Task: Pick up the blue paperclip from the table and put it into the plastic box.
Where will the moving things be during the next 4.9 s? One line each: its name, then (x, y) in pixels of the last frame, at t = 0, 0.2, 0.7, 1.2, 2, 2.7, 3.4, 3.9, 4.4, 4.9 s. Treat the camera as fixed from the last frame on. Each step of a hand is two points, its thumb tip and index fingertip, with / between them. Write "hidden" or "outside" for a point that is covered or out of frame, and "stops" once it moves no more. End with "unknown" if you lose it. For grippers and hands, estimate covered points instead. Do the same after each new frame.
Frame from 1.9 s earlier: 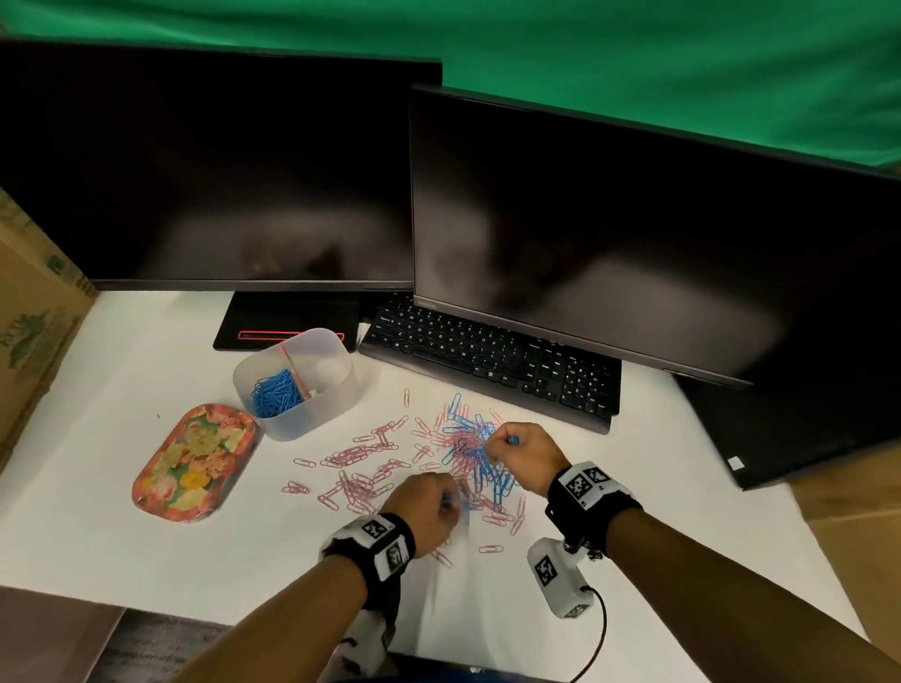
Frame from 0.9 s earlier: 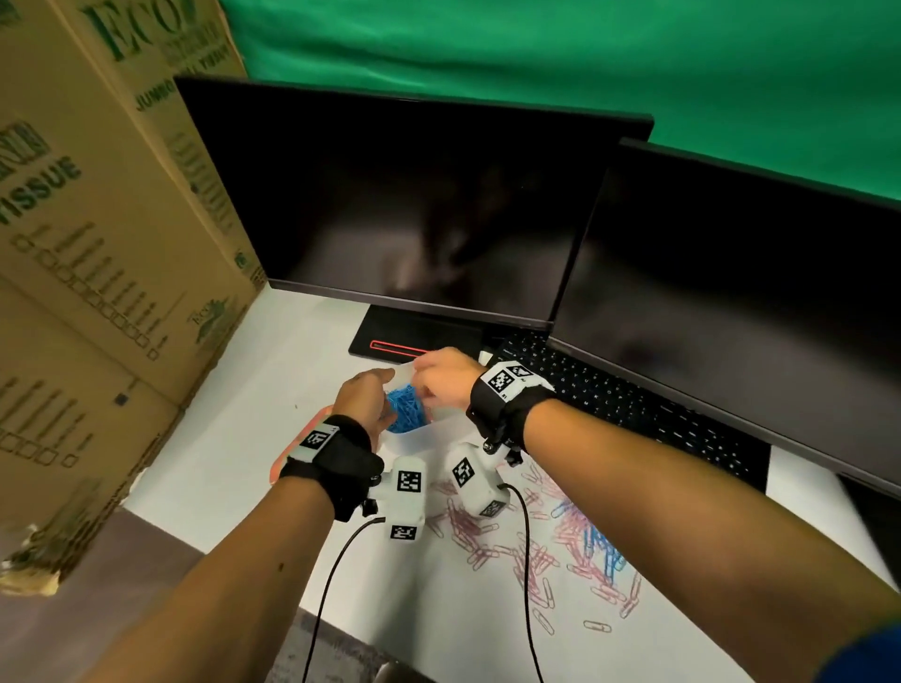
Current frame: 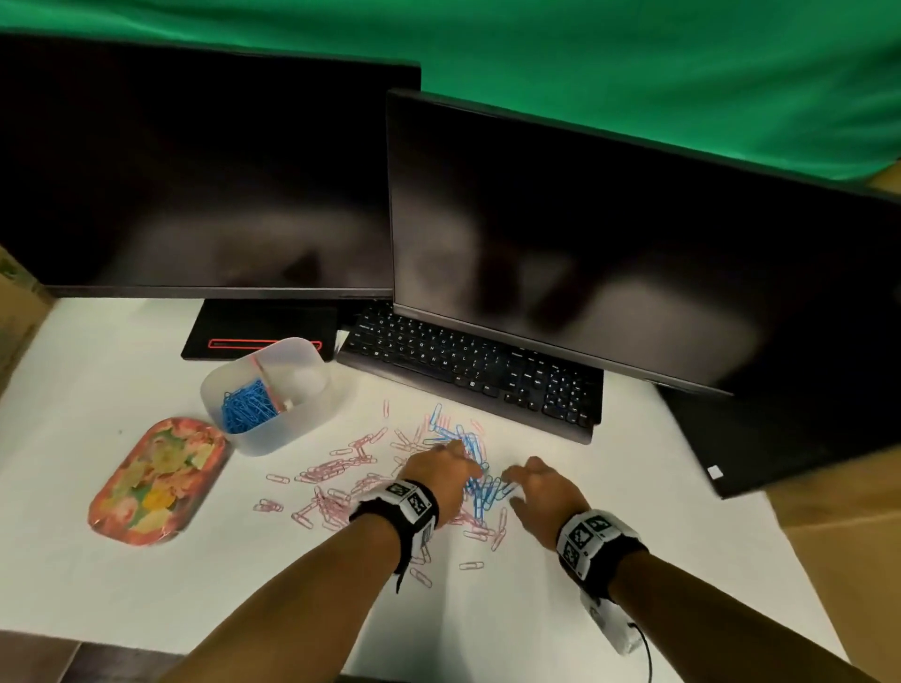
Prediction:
bunch of blue paperclips: hidden hidden (446, 442) (447, 442) (450, 442) hidden hidden hidden (362, 433) (245, 395)
bunch of blue paperclips: hidden hidden hidden (488, 499) (524, 466) hidden hidden hidden (448, 427) (260, 403)
left hand: (446, 489)/(479, 471) (449, 492)/(464, 476) (439, 450)/(449, 453) (452, 475)/(452, 470) (434, 449)/(454, 442) (438, 469)/(445, 469) (436, 471)/(442, 470) (430, 461)/(439, 454) (360, 399)/(370, 418) (237, 364)/(247, 370)
right hand: (516, 494)/(505, 474) (516, 490)/(513, 486) (520, 467)/(504, 473) (493, 493)/(487, 494) (521, 450)/(516, 456) (485, 470)/(481, 469) (501, 472)/(493, 466) (485, 462)/(499, 468) (435, 407)/(438, 410) (268, 390)/(260, 401)

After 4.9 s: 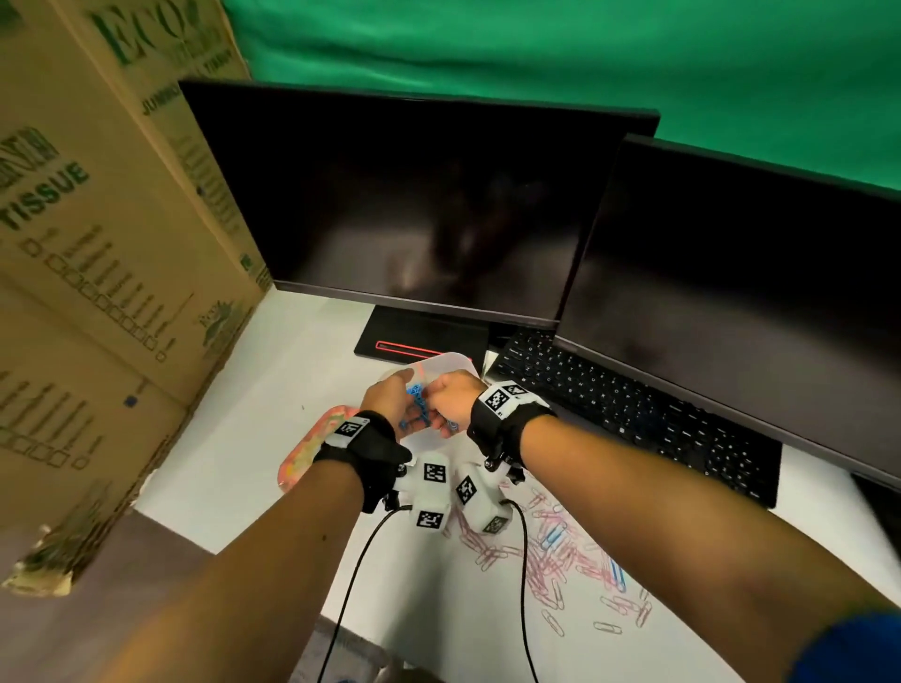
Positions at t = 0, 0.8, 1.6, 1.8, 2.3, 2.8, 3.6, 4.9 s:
bunch of blue paperclips: hidden hidden hidden hidden hidden (520, 490) hidden (588, 477)
left hand: (413, 371)/(417, 377) (420, 386)/(427, 393) (551, 545)/(539, 539) (575, 540)/(549, 528) (548, 498)/(549, 501) (518, 479)/(531, 475) (545, 495)/(546, 494) (578, 459)/(575, 460)
right hand: (433, 399)/(422, 407) (541, 403)/(533, 400) (623, 510)/(608, 496) (625, 506)/(622, 512) (626, 505)/(609, 499) (636, 518)/(609, 498) (624, 508)/(617, 487) (628, 515)/(618, 506)

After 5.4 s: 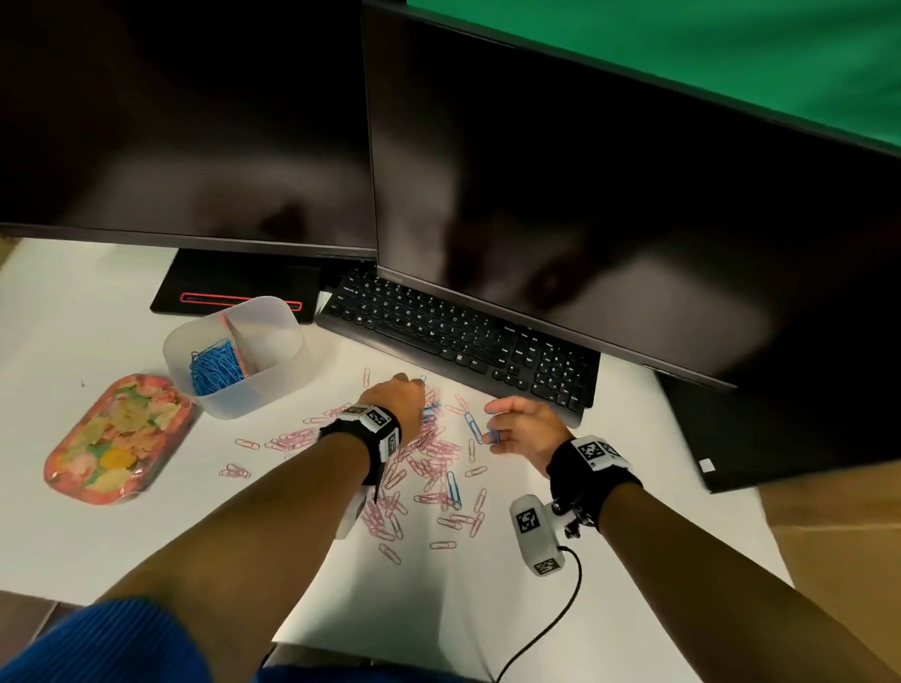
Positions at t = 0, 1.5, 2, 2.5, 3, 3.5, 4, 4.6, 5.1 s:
bunch of blue paperclips: (428, 414) (213, 368) (195, 367) hidden hidden hidden hidden hidden hidden
bunch of blue paperclips: (493, 437) (311, 380) hidden hidden hidden hidden hidden hidden hidden
bunch of blue paperclips: hidden hidden hidden hidden (417, 387) (404, 389) (390, 392) (422, 421) (399, 402)
blue paperclips: (453, 490) (453, 490) (453, 490) (453, 490) (453, 490) (453, 490) hidden hidden (454, 428)
left hand: (413, 410)/(417, 399) (200, 334)/(209, 349) (170, 304)/(195, 326) (246, 309)/(252, 319) (408, 387)/(412, 379) (412, 396)/(407, 387) (388, 403)/(401, 380) (406, 420)/(413, 421) (391, 411)/(393, 397)
right hand: (491, 426)/(485, 414) (300, 367)/(288, 370) (201, 346)/(202, 353) (301, 336)/(290, 329) (474, 424)/(458, 423) (461, 476)/(463, 467) (457, 478)/(443, 464) (485, 447)/(467, 433) (455, 412)/(440, 415)

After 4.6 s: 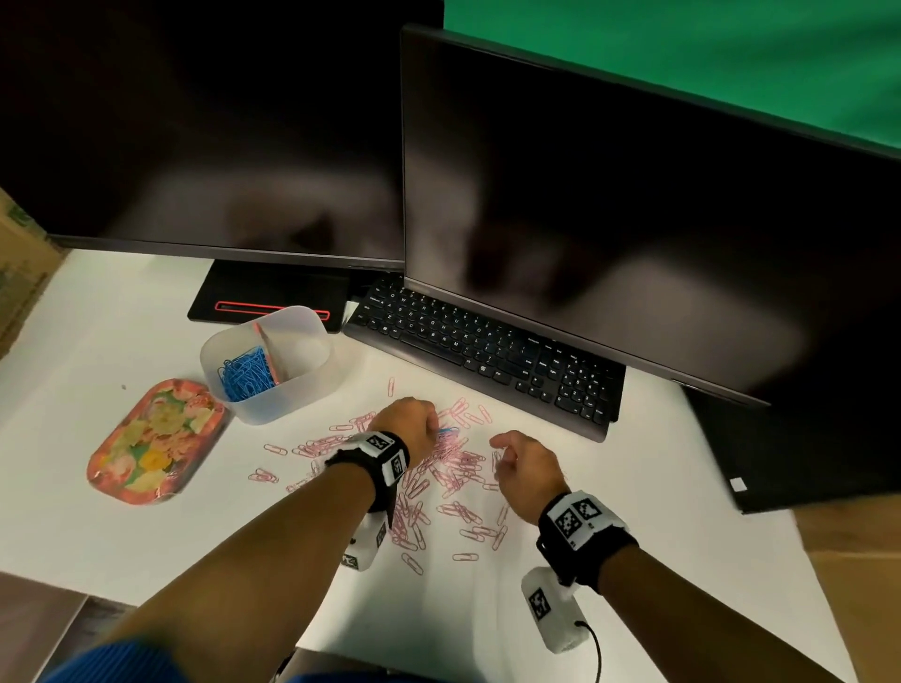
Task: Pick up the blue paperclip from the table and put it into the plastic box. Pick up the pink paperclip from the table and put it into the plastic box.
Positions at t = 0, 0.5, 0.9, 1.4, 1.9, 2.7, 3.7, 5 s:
bunch of blue paperclips: (445, 431) (423, 412) (377, 387) (230, 365) hidden hidden hidden hidden
blue paperclips: hidden (478, 439) (499, 395) hidden hidden hidden hidden hidden
left hand: (430, 430)/(437, 430) (415, 421)/(418, 406) (361, 397)/(383, 394) (206, 322)/(229, 340) (251, 370)/(255, 374) (367, 494)/(368, 433) (375, 390)/(411, 406) (357, 383)/(371, 375)
right hand: (508, 459)/(490, 444) (479, 424)/(464, 426) (499, 380)/(483, 373) (278, 356)/(261, 354) (388, 377)/(371, 382) (474, 489)/(479, 430) (382, 426)/(368, 405) (476, 447)/(477, 404)

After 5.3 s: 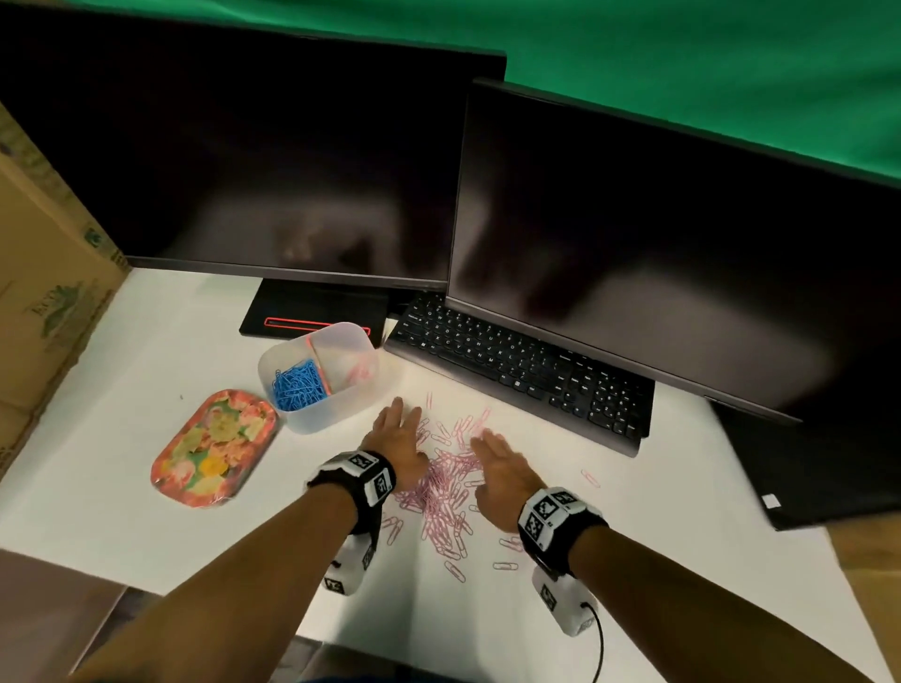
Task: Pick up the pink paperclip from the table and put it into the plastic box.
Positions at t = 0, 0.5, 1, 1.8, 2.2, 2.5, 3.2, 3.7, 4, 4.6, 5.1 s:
bunch of pink paperclips: hidden hidden hidden (461, 468) (450, 441) (423, 426) (356, 373) stops
bunch of pink paperclips: hidden hidden hidden hidden hidden hidden hidden hidden hidden (453, 489) (436, 448)
pile of pink paperclips: (446, 489) (473, 495) (453, 496) (454, 513) stops
left hand: (422, 454)/(415, 404) (460, 489)/(480, 443) (400, 484)/(404, 430) (453, 480)/(459, 439) (435, 411)/(464, 436) (407, 406)/(438, 413) (343, 334)/(347, 340) (401, 547)/(397, 464) (433, 513)/(440, 489) (451, 505)/(447, 468) (430, 408)/(457, 425)
right hand: (492, 487)/(471, 434) (545, 507)/(567, 461) (493, 457)/(479, 407) (491, 466)/(480, 464) (456, 443)/(442, 435) (431, 431)/(422, 396) (506, 468)/(502, 447) (517, 528)/(515, 475) (488, 516)/(473, 482) (488, 497)/(473, 488) (444, 448)/(427, 437)

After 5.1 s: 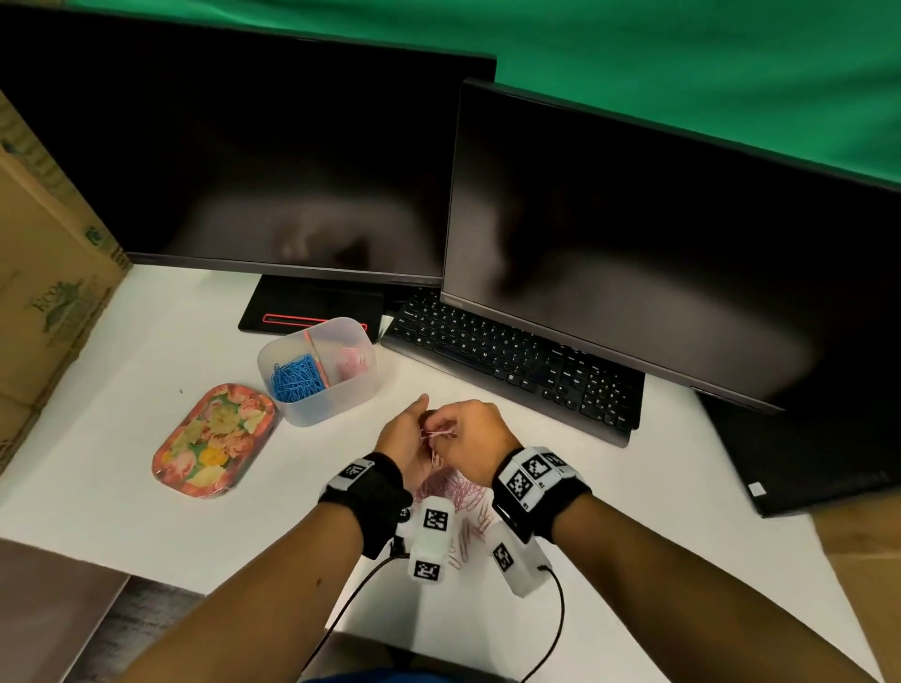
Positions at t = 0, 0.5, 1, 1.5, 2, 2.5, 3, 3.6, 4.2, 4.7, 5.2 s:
bunch of pink paperclips: (431, 438) (390, 457) (352, 374) (342, 363) hidden hidden hidden hidden hidden hidden hidden
bunch of pink paperclips: hidden (443, 448) (451, 447) (395, 376) (343, 342) hidden hidden hidden hidden hidden hidden
bunch of pink paperclips: hidden hidden hidden hidden hidden hidden hidden (445, 460) (411, 390) (348, 359) (338, 359)
left hand: (425, 399)/(451, 415) (386, 423)/(402, 437) (350, 340)/(360, 348) (326, 311)/(335, 313) (349, 478)/(352, 458) (398, 510)/(404, 489) (433, 482)/(443, 438) (423, 460)/(429, 456) (391, 384)/(398, 391) (351, 355)/(330, 354) (308, 373)/(319, 375)
right hand: (438, 436)/(421, 426) (445, 462)/(443, 431) (463, 449)/(447, 447) (400, 376)/(388, 381) (348, 347)/(339, 342) (529, 518)/(526, 472) (474, 521)/(468, 465) (495, 488)/(485, 479) (498, 481)/(488, 466) (494, 467)/(487, 472) (373, 349)/(367, 362)

